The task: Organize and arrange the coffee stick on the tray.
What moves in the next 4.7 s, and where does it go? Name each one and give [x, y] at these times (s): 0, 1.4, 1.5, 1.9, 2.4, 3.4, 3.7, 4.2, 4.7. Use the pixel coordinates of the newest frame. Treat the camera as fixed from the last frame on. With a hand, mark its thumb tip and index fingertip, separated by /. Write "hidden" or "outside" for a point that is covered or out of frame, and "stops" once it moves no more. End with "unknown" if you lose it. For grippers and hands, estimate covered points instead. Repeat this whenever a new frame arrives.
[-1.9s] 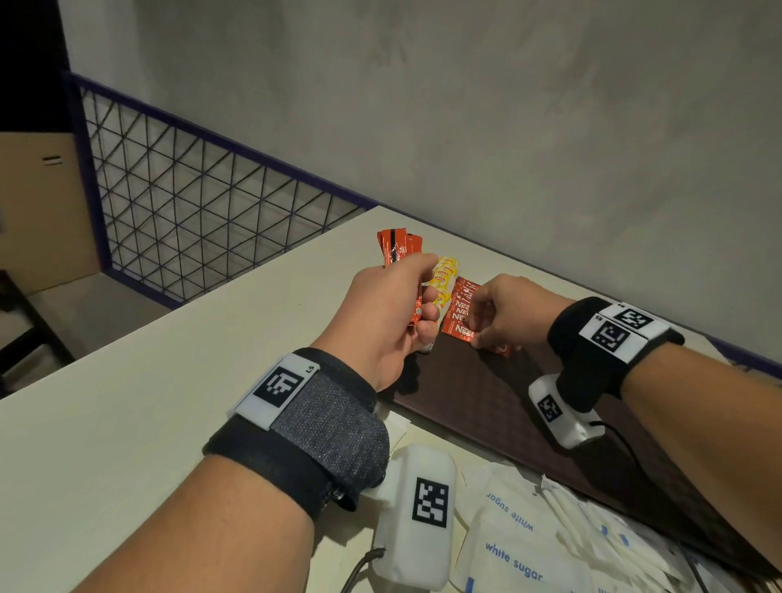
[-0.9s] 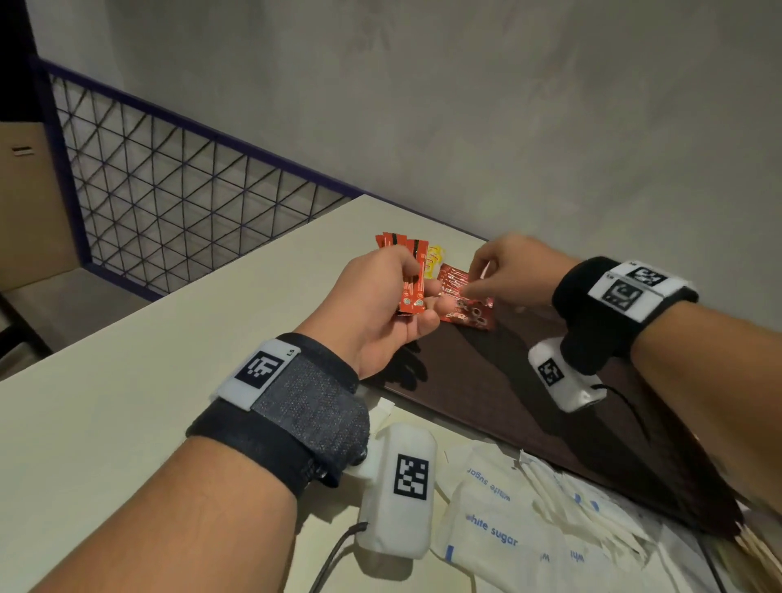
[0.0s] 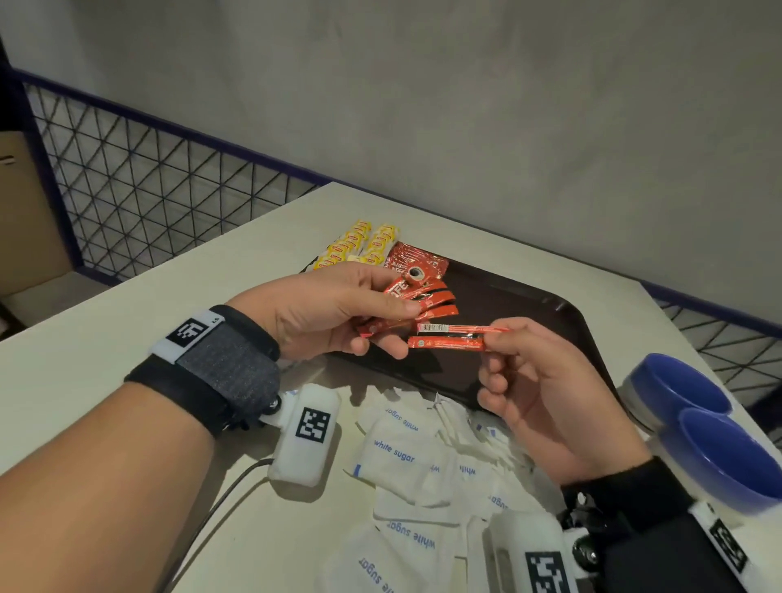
small stack of red Nescafe coffee sticks: [455, 337] [445, 346] [448, 344] [454, 340] [457, 339] [446, 334] [440, 320] [433, 292] [426, 208]
bunch of red Nescafe coffee sticks: [407, 300] [420, 330] [421, 326] [414, 310] [420, 308] [412, 292] [399, 277] [374, 262] [368, 268]
left hand: [421, 311]/[431, 305] [442, 346]/[459, 348] [442, 347]/[460, 343] [440, 319]/[447, 319] [440, 337]/[453, 319] [437, 320]/[437, 302] [425, 305]/[427, 288] [390, 243]/[397, 261] [377, 257]/[387, 260]
right hand: [483, 341]/[481, 331] [470, 332]/[469, 320] [468, 331]/[468, 323] [477, 332]/[476, 327] [475, 330]/[472, 329] [475, 331]/[474, 324] [452, 319]/[457, 316] [433, 300]/[438, 296] [428, 219]/[431, 221]

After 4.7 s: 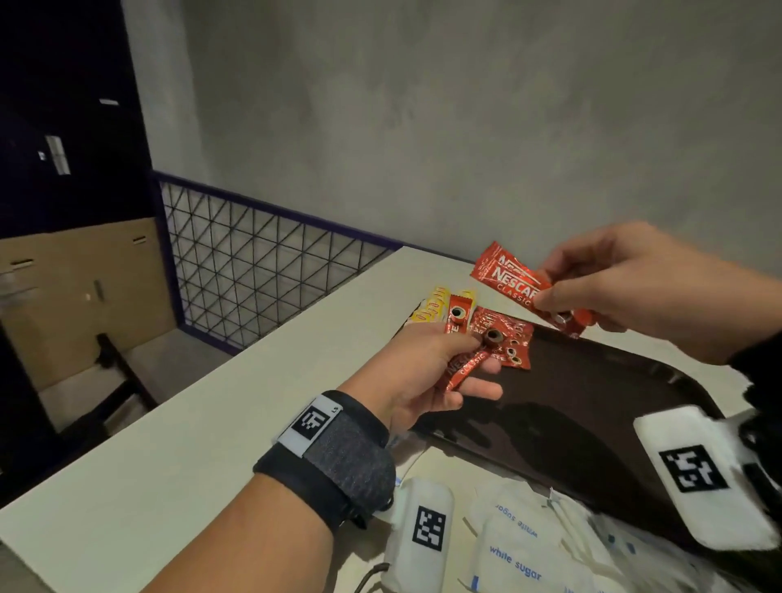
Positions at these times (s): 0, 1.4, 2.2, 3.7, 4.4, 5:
small stack of red Nescafe coffee sticks: [529, 289] [490, 357] [488, 351] [486, 355] [492, 361] [497, 367]
bunch of red Nescafe coffee sticks: [464, 345] [415, 317] [417, 317] [421, 319] [509, 362] [529, 350]
left hand: [474, 334]/[482, 336] [418, 314]/[439, 318] [421, 316]/[442, 320] [425, 315]/[443, 316] [502, 335]/[518, 356] [526, 347]/[522, 353]
right hand: [532, 299]/[536, 301] [501, 362]/[502, 353] [499, 358]/[499, 344] [490, 363]/[489, 353] [552, 367]/[542, 354] [548, 350]/[558, 355]

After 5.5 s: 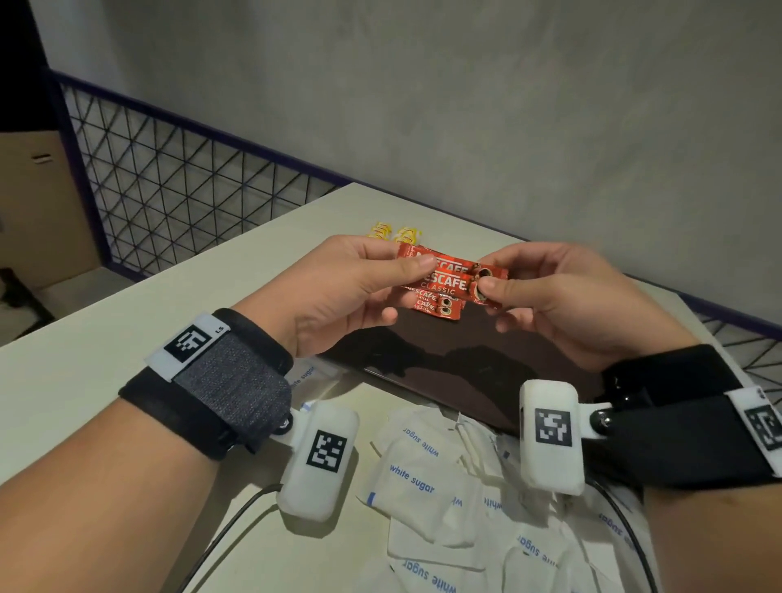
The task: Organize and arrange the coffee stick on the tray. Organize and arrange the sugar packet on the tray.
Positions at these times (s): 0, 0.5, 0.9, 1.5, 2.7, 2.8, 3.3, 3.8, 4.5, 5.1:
bunch of red Nescafe coffee sticks: [451, 274] [433, 272] [442, 290] [423, 303] [425, 310] stops
handful of white sugar packets: [424, 481] [424, 481] [424, 481] [424, 481] [424, 481] [424, 481] [452, 511] [436, 479] [449, 479] [461, 470]
loose pile of white sugar packets: [507, 538] [507, 538] [507, 538] [507, 538] [507, 538] [507, 538] outside [493, 585] [500, 545] [500, 545]
left hand: [433, 266]/[437, 272] [426, 259]/[425, 264] [365, 207]/[360, 213] [364, 212]/[361, 218] [350, 342]/[314, 339] [320, 385]/[284, 367] outside/[426, 509] [465, 580]/[439, 501] [443, 541]/[466, 484] [419, 520]/[445, 467]
right hand: [477, 290]/[476, 277] [435, 277]/[440, 271] [445, 296]/[453, 289] [425, 310]/[424, 296] [478, 477]/[513, 460] [479, 526]/[509, 472] [445, 584]/[480, 464] [461, 526]/[446, 482] [466, 550]/[433, 518] outside

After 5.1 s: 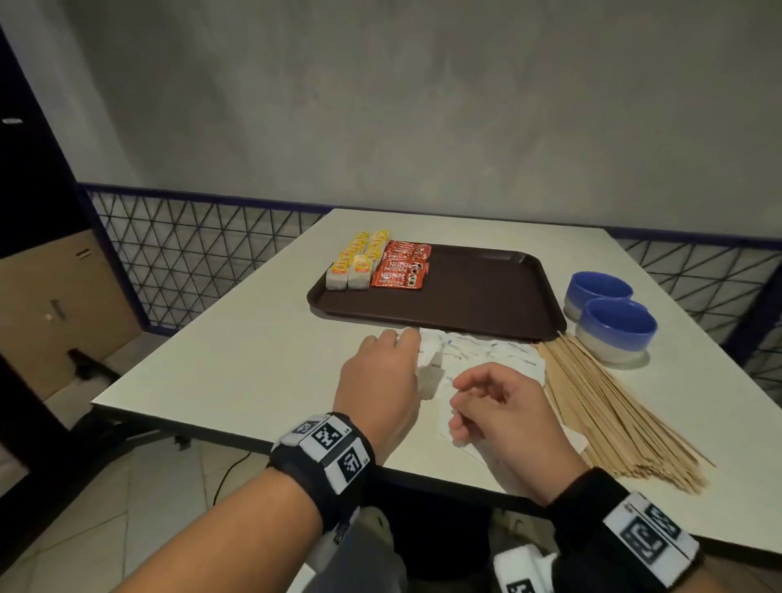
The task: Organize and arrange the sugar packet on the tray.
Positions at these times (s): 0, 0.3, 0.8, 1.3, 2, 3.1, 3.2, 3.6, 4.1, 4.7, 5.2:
handful of white sugar packets: [426, 348] [405, 332] [383, 285] [425, 254] [406, 268] [392, 261] [392, 261] [391, 259] [399, 253] [404, 261] [408, 263]
white sugar packet: hidden hidden hidden [454, 252] [445, 259] [406, 288] [408, 287] [437, 251] [434, 271] [441, 259] [443, 256]
left hand: [406, 373]/[414, 344] [393, 329]/[396, 326] [402, 280]/[408, 278] [448, 238]/[457, 239] [432, 258]/[432, 256] [399, 248]/[404, 242] [400, 246]/[404, 236] [396, 249]/[400, 236] [432, 251]/[420, 246] [424, 254]/[423, 250] [435, 250]/[428, 249]
right hand: [463, 405]/[457, 393] [456, 402]/[448, 392] [452, 402]/[446, 396] [480, 227]/[480, 244] [446, 254]/[445, 243] [406, 277]/[407, 282] [407, 278]/[409, 278] [438, 251]/[429, 248] [432, 261]/[429, 255] [444, 249]/[441, 245] [447, 244]/[449, 238]

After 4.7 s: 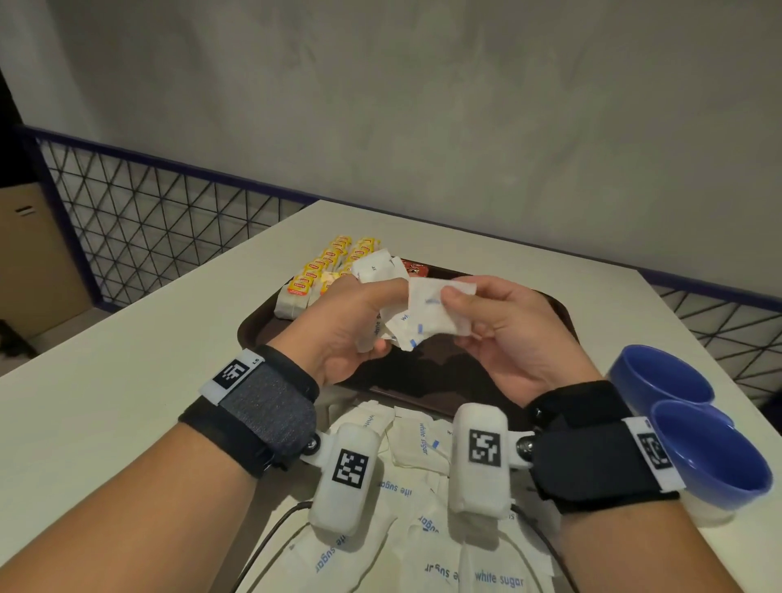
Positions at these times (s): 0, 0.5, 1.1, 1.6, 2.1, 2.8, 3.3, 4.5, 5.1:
handful of white sugar packets: [386, 296] [391, 301] [386, 291] [386, 281] [334, 277] [348, 291] [348, 291] [343, 297] [350, 311]
white sugar packet: [440, 307] [442, 300] [441, 300] [448, 292] [482, 252] [462, 277] [459, 276] [446, 271] [445, 270]
left hand: [416, 293]/[416, 284] [432, 292]/[423, 284] [420, 298]/[417, 277] [416, 290]/[423, 265] [355, 274]/[363, 252] [369, 286]/[375, 268] [371, 287]/[377, 265] [366, 291]/[371, 269] [360, 283]/[366, 285]
right hand: [446, 294]/[442, 286] [451, 285]/[455, 275] [439, 288]/[433, 291] [458, 292]/[457, 294] [479, 253]/[481, 252] [459, 274]/[464, 270] [449, 291]/[464, 285] [455, 282]/[462, 288] [421, 300]/[418, 308]

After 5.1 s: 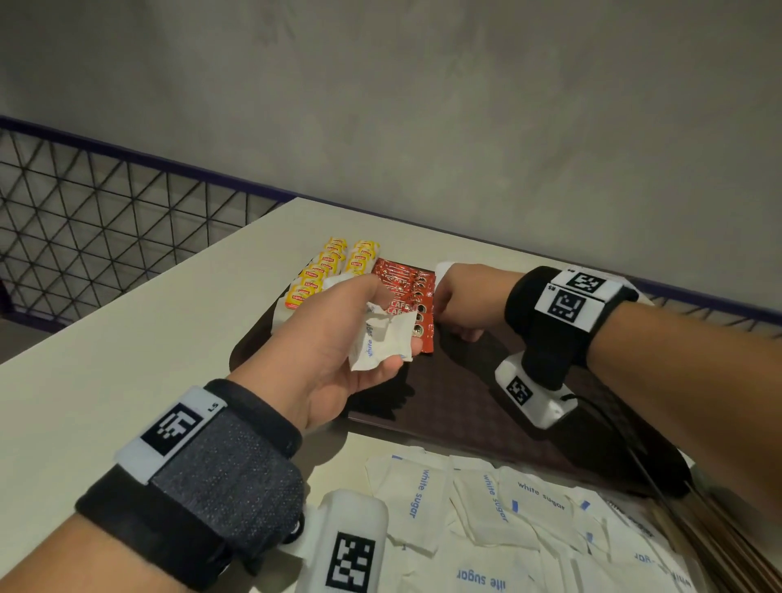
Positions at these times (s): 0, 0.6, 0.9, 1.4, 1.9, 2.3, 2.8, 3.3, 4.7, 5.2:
handful of white sugar packets: [378, 333] [411, 351] [436, 390] [432, 353] [434, 354] [427, 340] [419, 339] [417, 371] [435, 413] [435, 417]
white sugar packet: hidden hidden [483, 396] [511, 379] [510, 378] [457, 387] [480, 395] [491, 363] [509, 361] [505, 367]
left hand: [393, 298]/[394, 299] [412, 352]/[440, 333] [465, 401]/[468, 384] [428, 388]/[454, 341] [445, 375]/[452, 344] [441, 352]/[442, 335] [429, 332]/[433, 322] [451, 326]/[472, 345] [484, 372]/[486, 396] [480, 388]/[485, 405]
right hand: [440, 313]/[434, 322] [493, 333]/[476, 341] [481, 399]/[476, 396] [526, 397]/[504, 367] [522, 360]/[502, 358] [492, 392]/[493, 368] [497, 400]/[479, 390] [511, 387]/[489, 339] [506, 358]/[490, 345] [501, 363]/[487, 351]

